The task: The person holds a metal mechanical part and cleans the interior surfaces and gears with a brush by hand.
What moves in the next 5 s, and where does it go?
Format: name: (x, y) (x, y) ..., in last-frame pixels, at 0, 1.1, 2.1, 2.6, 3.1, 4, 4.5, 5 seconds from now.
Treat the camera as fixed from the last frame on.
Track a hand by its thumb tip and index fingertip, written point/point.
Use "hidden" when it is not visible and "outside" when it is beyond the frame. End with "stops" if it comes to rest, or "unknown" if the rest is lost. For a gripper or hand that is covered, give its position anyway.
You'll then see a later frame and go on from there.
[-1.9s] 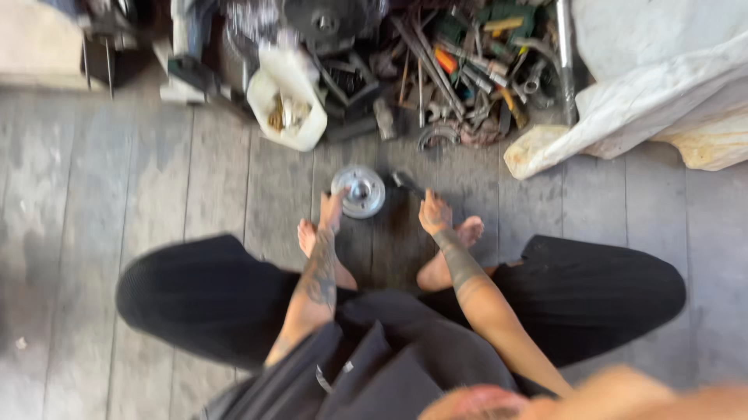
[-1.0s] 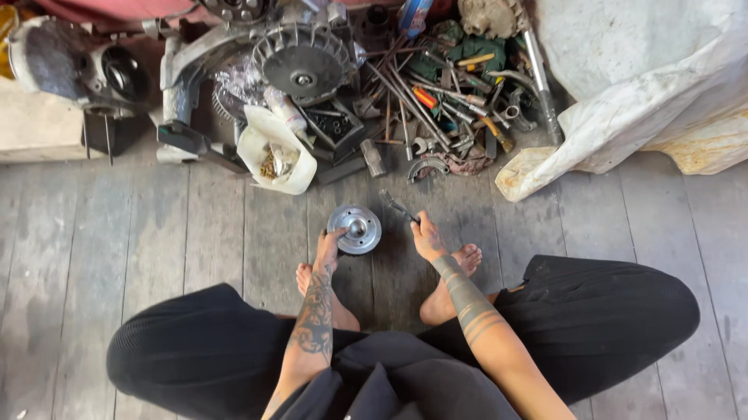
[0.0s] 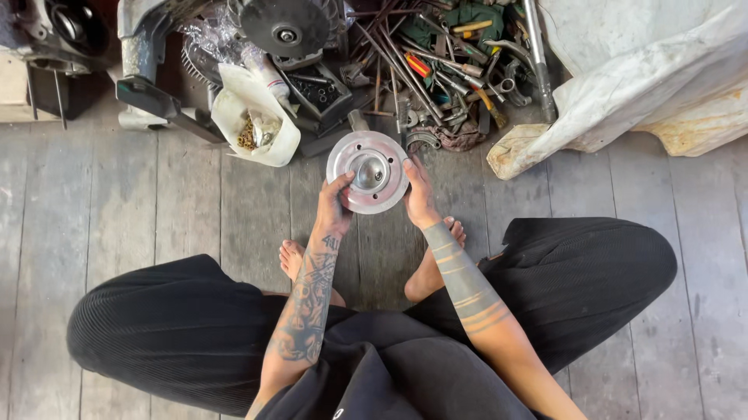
round finned silver cylinder head: (368, 173) (390, 164) (353, 136) (322, 85) (341, 104) (357, 106) (366, 121) (357, 111)
black-handled wire brush: (404, 146) (443, 132) (411, 73) (455, 8) (432, 31) (432, 37) (413, 58) (396, 77)
left hand: (352, 174)/(346, 166) (331, 171)/(367, 147) (258, 131)/(319, 104) (228, 91)/(282, 50) (251, 106)/(307, 66) (286, 129)/(338, 78) (292, 143)/(323, 90) (276, 110)/(335, 81)
right hand: (404, 157)/(408, 151) (441, 150)/(421, 138) (436, 123)/(422, 108) outside/(488, 20) (450, 23)/(484, 2) (456, 30)/(473, 32) (507, 6)/(522, 6) (426, 45)/(444, 43)

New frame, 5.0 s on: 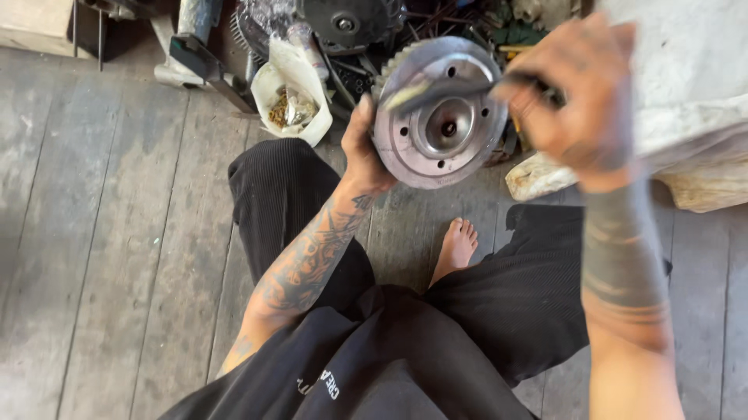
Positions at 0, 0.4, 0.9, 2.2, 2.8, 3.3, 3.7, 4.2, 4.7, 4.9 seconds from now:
round finned silver cylinder head: (439, 113) (444, 101) (418, 96) (416, 81) (409, 85) (415, 92) (416, 90) (422, 103) (398, 93) (415, 101)
black-handled wire brush: (482, 87) (516, 47) (525, 47) (527, 38) (540, 41) (531, 49) (489, 53) (508, 80) (577, 27) (520, 51)
left hand: (364, 100)/(424, 82) (363, 81)/(421, 65) (338, 88)/(389, 56) (333, 92)/(377, 55) (325, 90)/(375, 58) (329, 96)/(378, 64) (331, 82)/(377, 60) (342, 74)/(400, 54) (325, 58)/(376, 49) (344, 56)/(398, 52)
right hand: (521, 63)/(536, 63) (520, 45)/(541, 41) (533, 40)/(535, 40) (536, 41)/(543, 40) (542, 41)/(551, 39) (537, 51)/(542, 51) (516, 46)/(527, 42) (508, 83)/(528, 57) (569, 40)/(590, 36) (526, 59)/(544, 52)

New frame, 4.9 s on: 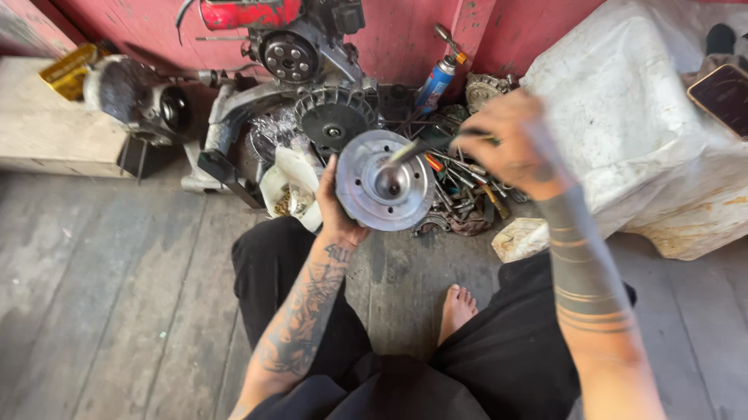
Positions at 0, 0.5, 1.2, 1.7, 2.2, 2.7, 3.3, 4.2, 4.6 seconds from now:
round finned silver cylinder head: (385, 180) (378, 184) (383, 191) (377, 187) (362, 175) (360, 178) (358, 177) (373, 185) (384, 189)
black-handled wire brush: (449, 139) (431, 173) (455, 133) (432, 160) (426, 155) (434, 133) (428, 134) (444, 133) (426, 166)
left hand: (329, 151)/(370, 148) (328, 152)/(365, 149) (334, 157)/(372, 157) (328, 155)/(367, 153) (316, 156)/(346, 142) (315, 163)/(342, 145) (317, 167)/(343, 142) (325, 165)/(353, 155) (334, 162)/(371, 152)
right hand: (453, 143)/(466, 138) (448, 151)/(460, 144) (445, 148)/(457, 144) (446, 146)/(459, 146) (430, 145)/(450, 130) (442, 126)/(451, 124) (433, 134)/(444, 127) (435, 139)/(447, 137) (434, 156)/(445, 145)

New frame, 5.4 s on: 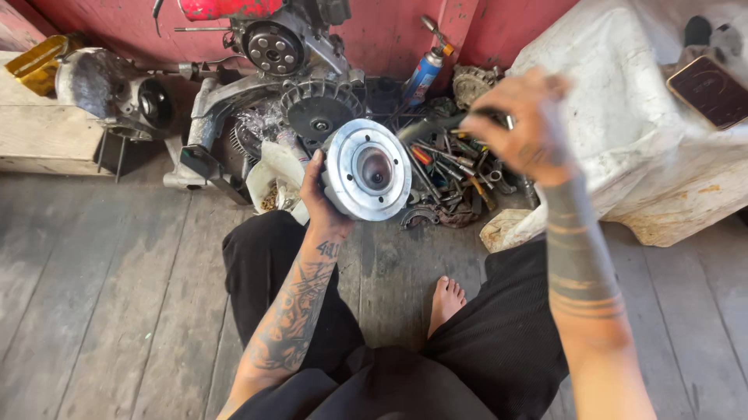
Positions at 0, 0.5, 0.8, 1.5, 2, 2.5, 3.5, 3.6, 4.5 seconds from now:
round finned silver cylinder head: (367, 170) (370, 172) (369, 175) (372, 170) (355, 160) (336, 157) (341, 162) (345, 158) (358, 161)
black-handled wire brush: (465, 118) (479, 105) (460, 116) (449, 112) (440, 113) (407, 143) (409, 144) (415, 117) (462, 102)
left hand: (318, 154)/(345, 141) (320, 152)/(344, 142) (322, 147)/(350, 143) (325, 145)/(361, 140) (309, 145)/(334, 132) (293, 158)/(306, 134) (293, 151)/(315, 135) (295, 148)/(318, 133) (310, 145)/(334, 138)
right hand: (452, 126)/(461, 121) (458, 121)/(474, 115) (453, 122)/(470, 116) (442, 114)/(458, 110) (433, 127)/(443, 116) (420, 129)/(428, 117) (420, 129)/(437, 119) (425, 128)/(440, 115) (438, 115)/(453, 111)

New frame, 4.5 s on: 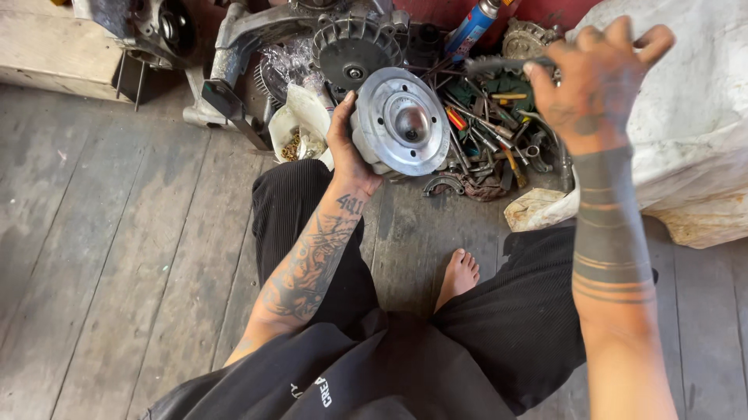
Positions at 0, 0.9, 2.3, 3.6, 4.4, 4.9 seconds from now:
round finned silver cylinder head: (399, 121) (371, 111) (398, 117) (410, 125) (440, 146) (436, 143)
black-handled wire brush: (532, 65) (453, 100) (477, 106) (520, 79) (511, 127) (526, 104)
left hand: (348, 97)/(375, 91) (334, 119)/(341, 90) (358, 107)/(371, 90) (352, 99)/(376, 96) (387, 104)/(437, 112) (382, 102)/(429, 120)
right hand: (500, 79)/(517, 76) (448, 103)/(469, 96) (478, 107)/(490, 104) (510, 99)/(530, 84) (530, 116)/(542, 102) (535, 103)/(542, 95)

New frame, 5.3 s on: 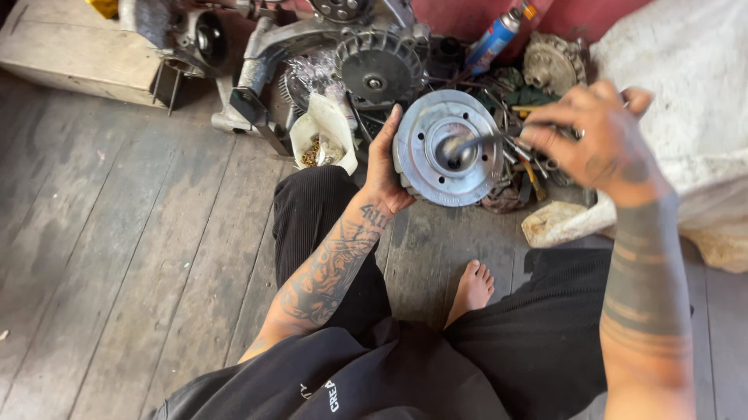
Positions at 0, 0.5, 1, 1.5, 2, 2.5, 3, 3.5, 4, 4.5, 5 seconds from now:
round finned silver cylinder head: (448, 148) (451, 158) (445, 157) (445, 152) (443, 147) (443, 151) (443, 150) (447, 160) (456, 157) (439, 189) (434, 179)
black-handled wire brush: (520, 131) (532, 132) (576, 96) (557, 98) (525, 93) (519, 89) (493, 115) (476, 142) (525, 117) (511, 138) (489, 136)
left hand: (398, 108)/(445, 118) (409, 113)/(451, 124) (405, 116)/(442, 118) (404, 123)/(436, 118) (401, 120)/(436, 113) (404, 122)/(440, 117) (402, 113)/(436, 108) (408, 116)/(440, 116) (414, 117)/(443, 120) (396, 150)/(437, 145) (380, 148)/(421, 145)
right hand: (541, 126)/(545, 113) (548, 121)/(558, 114) (551, 115)/(564, 108) (536, 110)/(544, 101) (519, 101)/(523, 99) (519, 93)/(523, 93) (507, 109)/(511, 111) (500, 128)/(503, 121) (531, 118)/(534, 114) (518, 133)/(517, 131) (491, 132)/(494, 137)

